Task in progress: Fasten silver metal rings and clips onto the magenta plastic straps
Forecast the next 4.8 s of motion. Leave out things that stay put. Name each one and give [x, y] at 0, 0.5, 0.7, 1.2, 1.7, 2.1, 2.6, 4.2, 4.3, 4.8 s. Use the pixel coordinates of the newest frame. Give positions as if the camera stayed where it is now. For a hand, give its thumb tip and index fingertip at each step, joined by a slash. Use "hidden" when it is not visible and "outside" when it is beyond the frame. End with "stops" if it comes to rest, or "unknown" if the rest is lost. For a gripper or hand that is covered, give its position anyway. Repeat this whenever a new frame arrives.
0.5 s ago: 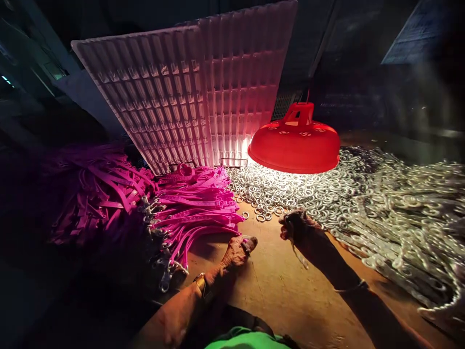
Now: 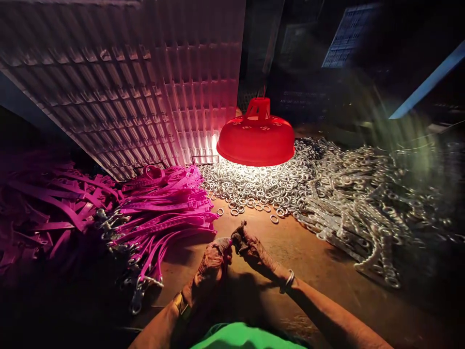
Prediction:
magenta strap with clip: [228, 243] [232, 249] [233, 257] [236, 277] [240, 316] [243, 325] hidden [240, 311] [239, 312] [243, 317]
silver metal ring: hidden hidden hidden hidden [245, 324] [246, 320] hidden [244, 305] [243, 305] [247, 316]
left hand: [230, 248]/[230, 250] [237, 248]/[232, 260] [241, 251]/[240, 257] [239, 271]/[229, 282] [244, 312]/[230, 333] [246, 326]/outside [248, 323]/[233, 329] unknown
right hand: [237, 238]/[236, 243] [240, 251]/[233, 248] [237, 246]/[238, 248] [241, 293]/[233, 276] unknown

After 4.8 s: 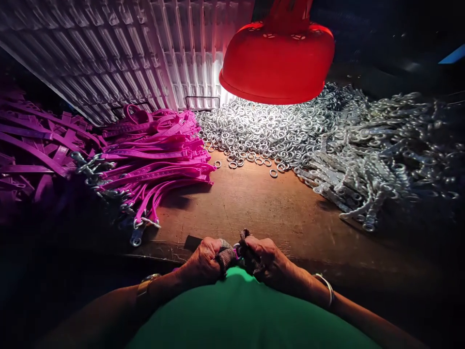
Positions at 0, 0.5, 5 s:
magenta strap with clip: [235, 250] hidden [226, 231]
silver metal ring: [238, 249] hidden [260, 225]
right hand: [245, 261]/[250, 261] [247, 256]/[254, 258] [243, 178]/[237, 176]

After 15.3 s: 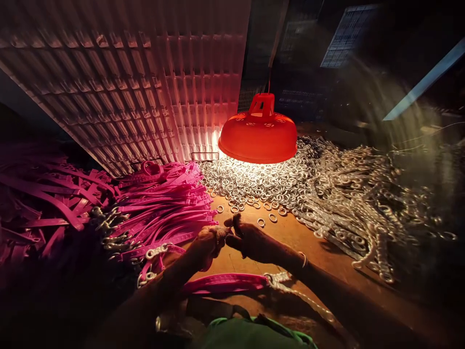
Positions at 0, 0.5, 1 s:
magenta strap with clip: [182, 251] [181, 276] [183, 291]
left hand: [232, 232]/[223, 242] [244, 295]/[236, 325] [249, 305]/[241, 324]
right hand: [229, 234]/[229, 236] [253, 312]/[240, 299] [254, 337]/[248, 320]

